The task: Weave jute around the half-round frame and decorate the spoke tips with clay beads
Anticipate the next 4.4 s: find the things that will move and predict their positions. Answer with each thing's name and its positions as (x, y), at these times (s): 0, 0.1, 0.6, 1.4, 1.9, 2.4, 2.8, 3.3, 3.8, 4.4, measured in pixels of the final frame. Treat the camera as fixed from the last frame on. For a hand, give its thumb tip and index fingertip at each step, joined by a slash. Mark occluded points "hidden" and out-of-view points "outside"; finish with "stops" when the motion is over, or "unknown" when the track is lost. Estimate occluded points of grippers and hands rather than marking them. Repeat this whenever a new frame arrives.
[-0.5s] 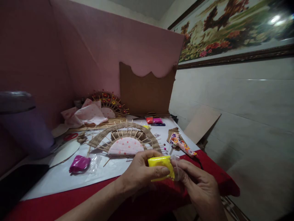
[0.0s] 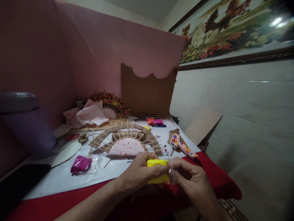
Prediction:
yellow clay in clear plastic bag: (159, 171) (159, 171) (158, 170) (157, 168) (157, 171) (159, 171) (156, 169) (154, 164) (152, 160) (151, 159)
left hand: (169, 167)/(163, 170) (169, 167)/(163, 169) (169, 166)/(161, 168) (164, 161)/(161, 165) (166, 163)/(163, 167) (166, 163)/(162, 168) (164, 162)/(160, 168) (161, 158)/(160, 165) (159, 153)/(158, 161) (158, 152)/(156, 159)
right hand: (167, 171)/(168, 174) (168, 169)/(170, 174) (166, 170)/(170, 177) (175, 166)/(169, 168) (173, 171)/(168, 174) (174, 170)/(175, 177) (170, 171)/(166, 174) (170, 166)/(167, 166) (173, 154)/(167, 155) (174, 144)/(170, 149)

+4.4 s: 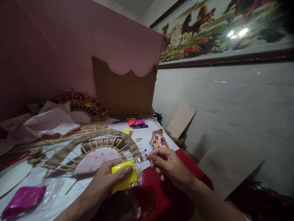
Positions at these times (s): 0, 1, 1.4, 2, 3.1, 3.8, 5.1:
left hand: (134, 166)/(133, 173) (136, 164)/(131, 173) (136, 166)/(133, 173) (135, 167)/(131, 174) (136, 168)/(132, 175) (138, 171)/(131, 180) (137, 172)/(131, 180)
right hand: (151, 154)/(148, 158) (146, 135)/(150, 135) (149, 140)/(143, 140) (147, 143)/(143, 143) (148, 142)/(143, 143) (145, 139)/(140, 140) (134, 117)/(136, 126)

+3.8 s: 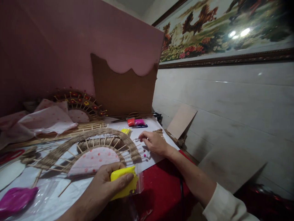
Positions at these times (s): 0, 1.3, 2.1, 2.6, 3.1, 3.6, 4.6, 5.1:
yellow clay in clear plastic bag: (124, 182) (125, 182) (148, 193) (174, 210) (136, 183) (120, 180) (117, 177) (116, 179)
left hand: (135, 173)/(128, 182) (135, 174)/(128, 182) (156, 193)/(151, 150) (189, 216)/(182, 163) (146, 176)/(137, 140) (128, 171)/(126, 146) (125, 166)/(125, 154) (125, 168)/(126, 157)
right hand: (144, 139)/(139, 139) (133, 116)/(135, 125) (113, 135)/(123, 133) (114, 136)/(123, 134) (132, 129)/(134, 127) (150, 129)/(151, 125) (142, 142)/(144, 144) (145, 143)/(142, 143)

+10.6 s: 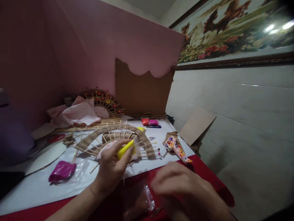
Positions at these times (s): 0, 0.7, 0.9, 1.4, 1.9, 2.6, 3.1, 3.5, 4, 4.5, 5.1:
yellow clay in clear plastic bag: (126, 149) (131, 157) (130, 155) (119, 147) (125, 146) (128, 147) (129, 148) (129, 150) (132, 151) (130, 148) (132, 149)
left hand: (132, 148)/(132, 143) (133, 161)/(138, 150) (136, 155)/(137, 149) (124, 138)/(122, 143) (123, 141)/(125, 145) (128, 144)/(129, 143) (128, 145)/(131, 144) (134, 145)/(134, 145) (139, 151)/(137, 147) (132, 143)/(132, 142) (137, 146)/(134, 141)
right hand: (158, 200)/(150, 193) (135, 165)/(130, 162) (138, 161)/(136, 157) (146, 137)/(148, 141) (146, 146)/(146, 151) (158, 133)/(157, 138) (160, 131)/(160, 130) (157, 135)/(156, 141) (149, 142)/(146, 142) (149, 151)/(146, 153) (146, 147)/(143, 142)

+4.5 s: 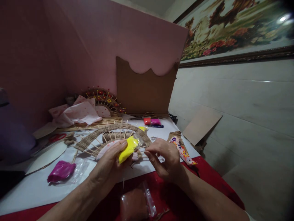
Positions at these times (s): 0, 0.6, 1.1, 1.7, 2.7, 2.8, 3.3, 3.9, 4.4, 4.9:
yellow clay in clear plastic bag: (129, 149) (132, 149) (131, 150) (128, 143) (123, 164) (115, 174) (120, 184) (122, 185) (116, 174) (116, 178)
small magenta clay lump: hidden hidden hidden hidden (145, 145) (142, 148) (139, 153) (133, 150) (129, 147) (134, 147)
left hand: (131, 143)/(132, 142) (136, 147)/(134, 142) (134, 147)/(133, 142) (126, 140)/(129, 139) (127, 146)/(129, 150) (133, 147)/(132, 157) (141, 152)/(137, 164) (142, 152)/(136, 161) (131, 145)/(131, 152) (134, 147)/(136, 148)
right hand: (149, 152)/(147, 154) (146, 148)/(143, 142) (143, 151)/(140, 146) (146, 154)/(143, 154) (147, 149)/(145, 143) (144, 151)/(143, 146) (141, 157)/(138, 155) (141, 158)/(138, 158) (148, 140)/(147, 142) (143, 149)/(147, 148)

